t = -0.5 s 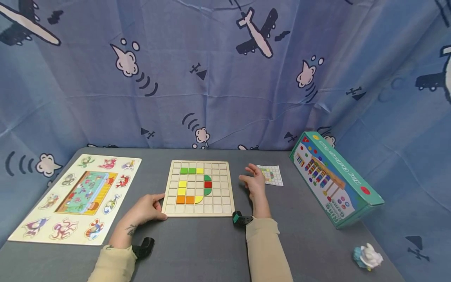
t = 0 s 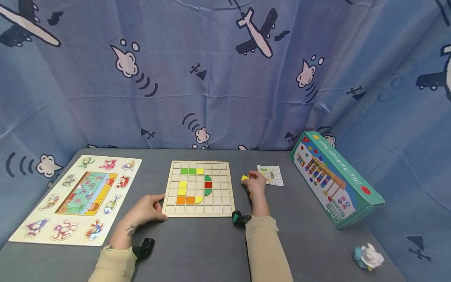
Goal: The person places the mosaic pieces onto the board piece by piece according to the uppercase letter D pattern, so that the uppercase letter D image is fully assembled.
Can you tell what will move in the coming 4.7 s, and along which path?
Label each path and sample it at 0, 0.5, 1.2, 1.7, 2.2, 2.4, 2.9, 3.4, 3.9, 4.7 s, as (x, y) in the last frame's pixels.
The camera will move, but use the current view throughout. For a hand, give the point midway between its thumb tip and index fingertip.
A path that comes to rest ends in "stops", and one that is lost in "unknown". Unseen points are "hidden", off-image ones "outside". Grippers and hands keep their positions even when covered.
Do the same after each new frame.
yellow square mosaic tile: (245, 179) (242, 178) (208, 163) (185, 173) (183, 177) (182, 177) (185, 176) stops
right hand: (253, 177) (252, 176) (220, 159) (197, 168) (196, 170) (195, 170) (201, 163) (239, 203) (247, 203) (248, 201)

